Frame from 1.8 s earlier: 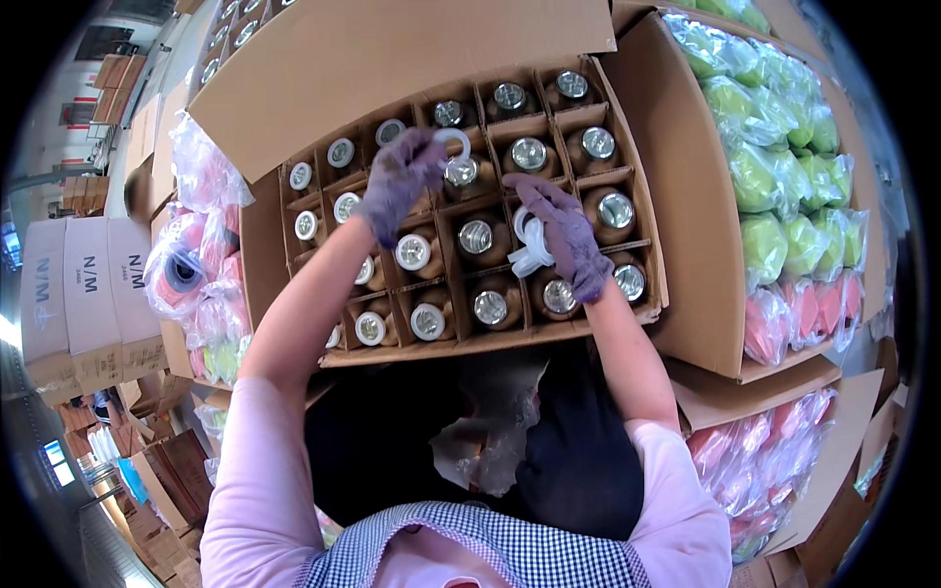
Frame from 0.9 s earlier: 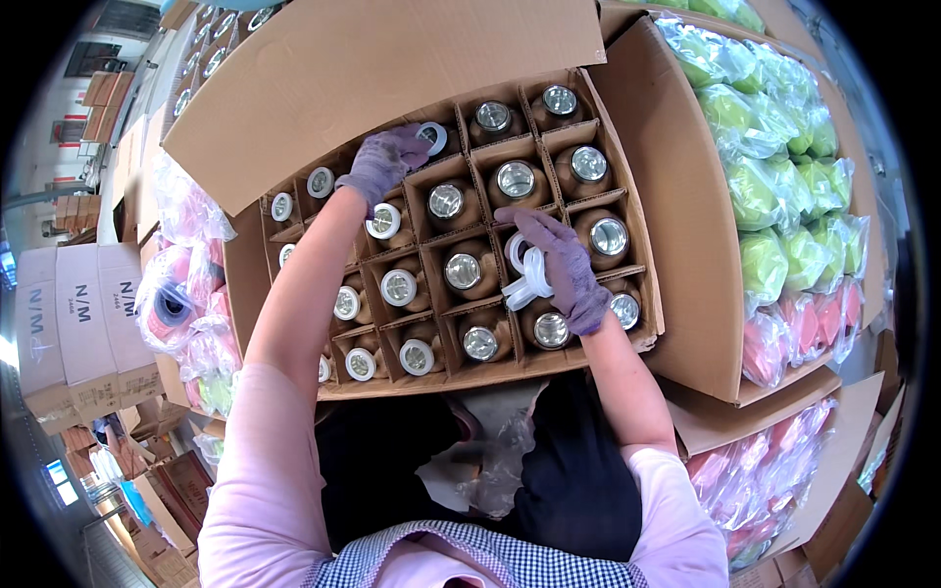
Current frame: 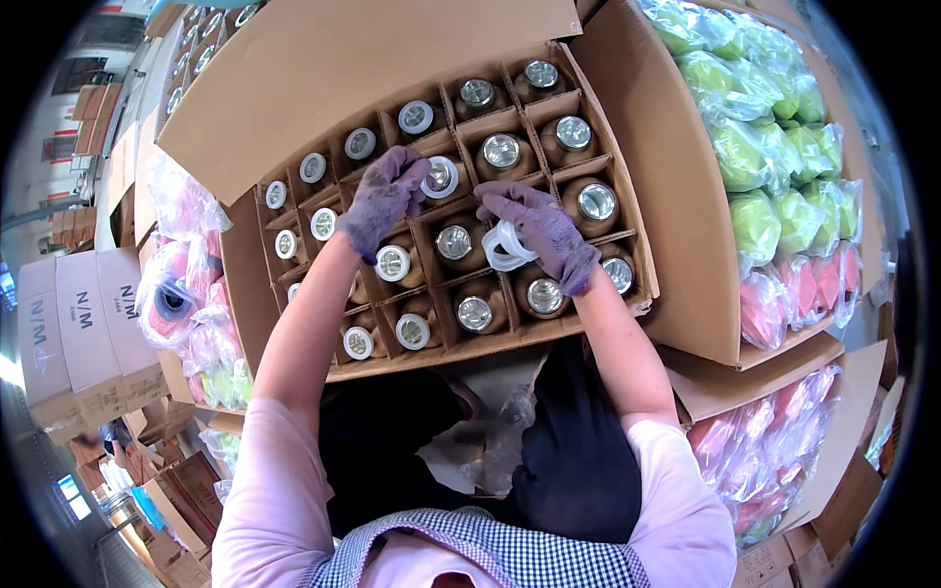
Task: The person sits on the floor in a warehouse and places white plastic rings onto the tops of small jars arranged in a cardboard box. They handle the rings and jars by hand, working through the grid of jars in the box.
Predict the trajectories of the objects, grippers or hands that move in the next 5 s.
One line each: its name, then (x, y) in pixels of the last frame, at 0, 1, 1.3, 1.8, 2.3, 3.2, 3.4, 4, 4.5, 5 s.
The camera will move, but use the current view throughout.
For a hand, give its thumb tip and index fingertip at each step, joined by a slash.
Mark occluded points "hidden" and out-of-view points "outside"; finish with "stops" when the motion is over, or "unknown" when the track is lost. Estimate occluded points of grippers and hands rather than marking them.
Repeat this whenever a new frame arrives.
bunch of white plastic rings: (506, 245) (513, 247) (513, 249) (512, 248) (509, 248) (508, 237) (515, 224) (505, 239) (485, 248) (538, 213)
left hand: (427, 164)/(429, 167) (441, 183)/(438, 170) (440, 184)/(438, 172) (438, 200)/(438, 189) (450, 181)/(444, 173) (444, 194)/(439, 181) (483, 216)/(477, 181) (470, 221)/(485, 227) (461, 220)/(470, 225) (442, 236)/(439, 214)
right hand: (492, 200)/(480, 196) (502, 196)/(488, 195) (501, 198)/(486, 198) (501, 196)/(487, 199) (499, 196)/(483, 198) (515, 186)/(486, 187) (515, 203)/(500, 174) (490, 226)/(489, 205) (493, 229)/(484, 209) (540, 190)/(537, 174)

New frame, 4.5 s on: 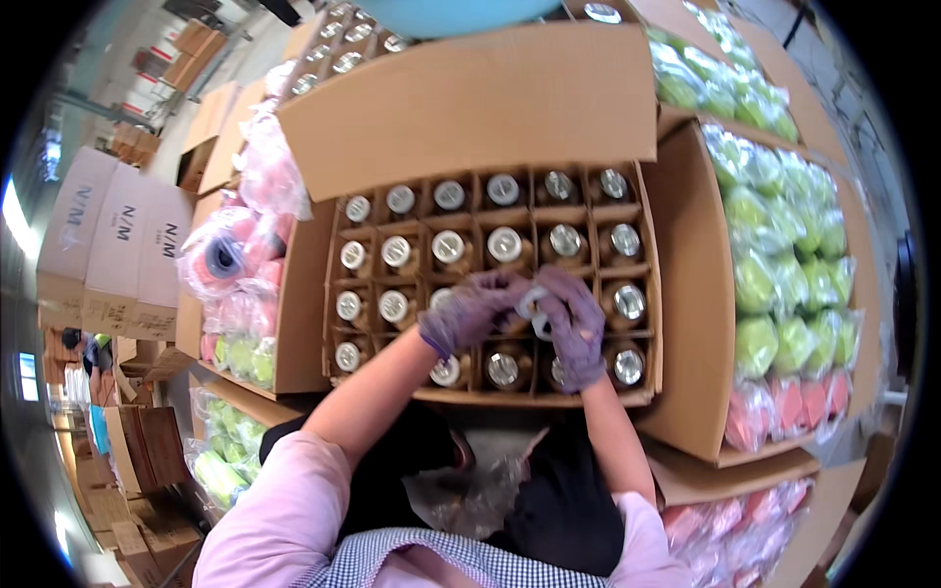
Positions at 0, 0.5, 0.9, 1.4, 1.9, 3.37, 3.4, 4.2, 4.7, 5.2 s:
bunch of white plastic rings: (538, 313) (587, 299) (590, 302) (588, 300) (559, 308) (602, 406) (600, 404) (587, 400) stops
left hand: (525, 285)/(530, 291) (497, 294)/(502, 275) (504, 321)/(510, 297) (498, 323)/(502, 311) (524, 311)/(525, 283) (500, 385)/(503, 375) (500, 384)/(503, 374) (504, 378)/(515, 352) (496, 385)/(497, 376) (500, 386)/(501, 375)
right hand: (549, 300)/(547, 281) (594, 280)/(594, 266) (599, 281)/(598, 268) (597, 280)/(597, 269) (573, 286)/(565, 274) (622, 370)/(614, 365) (620, 370)/(613, 365) (604, 368)/(591, 359) stops

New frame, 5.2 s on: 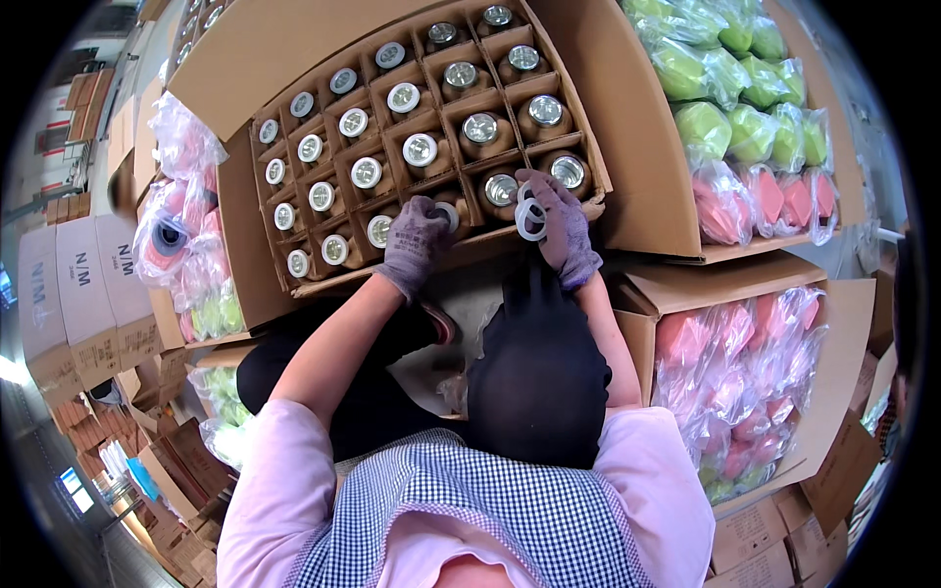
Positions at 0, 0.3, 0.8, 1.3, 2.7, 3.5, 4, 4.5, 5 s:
bunch of white plastic rings: (529, 215) (514, 203) (565, 180) hidden hidden hidden hidden hidden hidden
white plastic ring: hidden hidden hidden (522, 223) (522, 228) (479, 128) (480, 136) (494, 135) (502, 135)
left hand: (447, 237)/(444, 225) (448, 225)/(447, 207) (489, 177)/(484, 160) (501, 201)/(500, 167) (488, 212)/(497, 202) (478, 147)/(478, 135) (481, 158)/(482, 145) (501, 147)/(512, 131) (521, 152)/(524, 133)
right hand: (540, 180)/(521, 179) (526, 185)/(511, 172) (571, 175)/(568, 162) (527, 216)/(517, 197) (525, 220)/(513, 220) (534, 149)/(532, 141) stops

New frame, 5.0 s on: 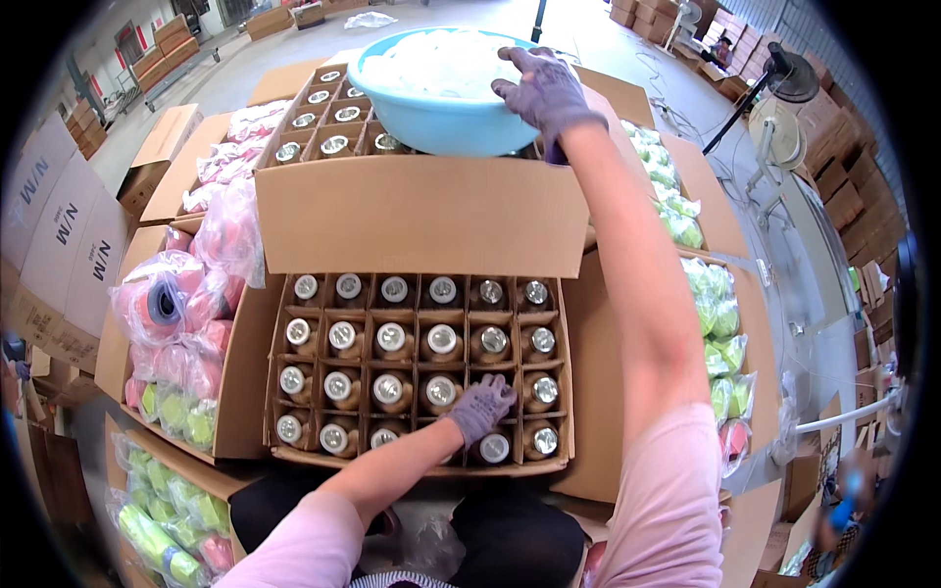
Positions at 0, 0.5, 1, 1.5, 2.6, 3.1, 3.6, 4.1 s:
bunch of white plastic rings: hidden (491, 68) (522, 94) (494, 367) (540, 383) (546, 382) (531, 375) (523, 378)
white plastic ring: hidden hidden (414, 267) (405, 314) (485, 338) (483, 340) hidden hidden
left hand: (503, 407)/(509, 392) (503, 412)/(506, 396) (468, 339)/(457, 306) (413, 328)/(406, 297) (479, 351)/(479, 341) (470, 354)/(480, 339) (513, 361)/(530, 345) (511, 348)/(514, 338)
right hand: (499, 82)/(503, 52) (471, 76)/(487, 57) (506, 46)/(523, 46) (504, 360)/(507, 350) (562, 387)/(551, 375) (566, 384)/(556, 370) (552, 379)/(539, 367) (542, 376)/(535, 358)

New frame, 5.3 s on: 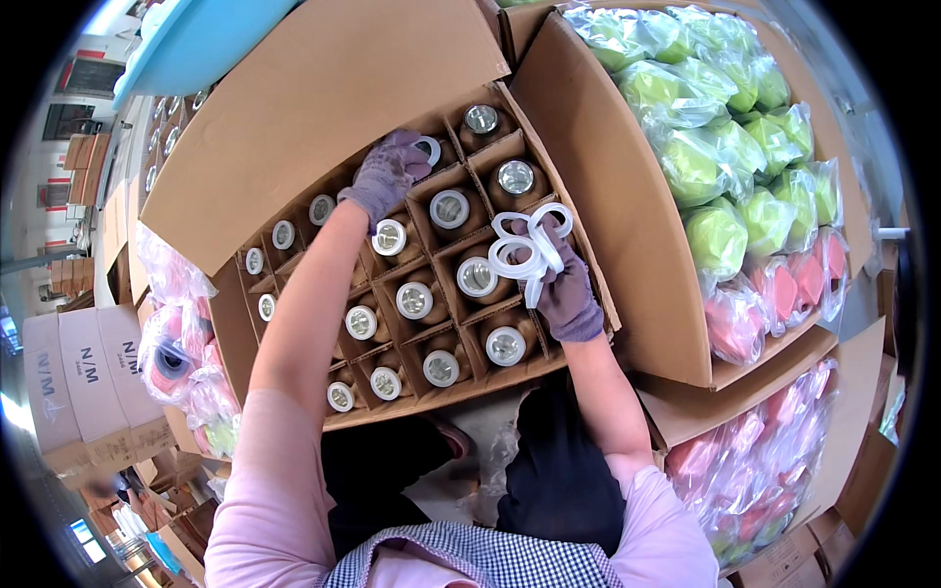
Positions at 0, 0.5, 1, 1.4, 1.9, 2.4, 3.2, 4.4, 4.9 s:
bunch of white plastic rings: (528, 248) (520, 259) (519, 261) (523, 261) (522, 263) (523, 263) (592, 289) stops
white plastic ring: hidden hidden (481, 300) (481, 300) (481, 300) (481, 300) hidden (512, 172) (516, 173)
left hand: (423, 167)/(425, 160) (532, 220)/(536, 208) (493, 126)/(486, 115) (494, 119)/(487, 110) (469, 138)/(476, 117) (480, 133)/(502, 110) (469, 299)/(455, 289) (507, 191)/(508, 177) (524, 185)/(536, 158)
right hand: (553, 229)/(536, 217) (543, 233)/(524, 221) (541, 235)/(524, 214) (545, 235)/(528, 214) (543, 236)/(525, 215) (545, 235)/(527, 216) (628, 266)/(609, 234) (626, 267)/(612, 242) (625, 267)/(607, 243)

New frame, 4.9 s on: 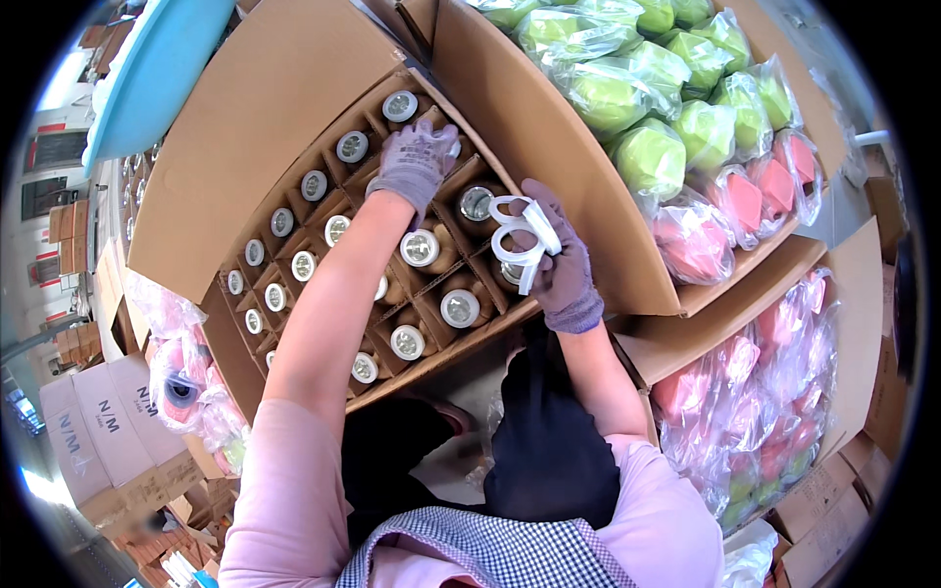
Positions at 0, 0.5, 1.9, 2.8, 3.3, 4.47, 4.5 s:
bunch of white plastic rings: (522, 238) (519, 246) (542, 228) (513, 248) (564, 225) (551, 234) (548, 232)
white plastic ring: hidden hidden hidden (506, 204) (501, 243) hidden hidden
left hand: (451, 157)/(458, 129) (485, 232)/(487, 216) (478, 235)/(476, 222) (491, 203)/(493, 198) (489, 239)/(486, 239) (529, 286)/(535, 253) (528, 281)/(534, 249)
right hand: (549, 206)/(529, 188) (544, 214)/(519, 184) (566, 203)/(546, 181) (534, 203)/(505, 201) (603, 187)/(574, 193) (585, 191)/(556, 192) (581, 191)/(552, 192)

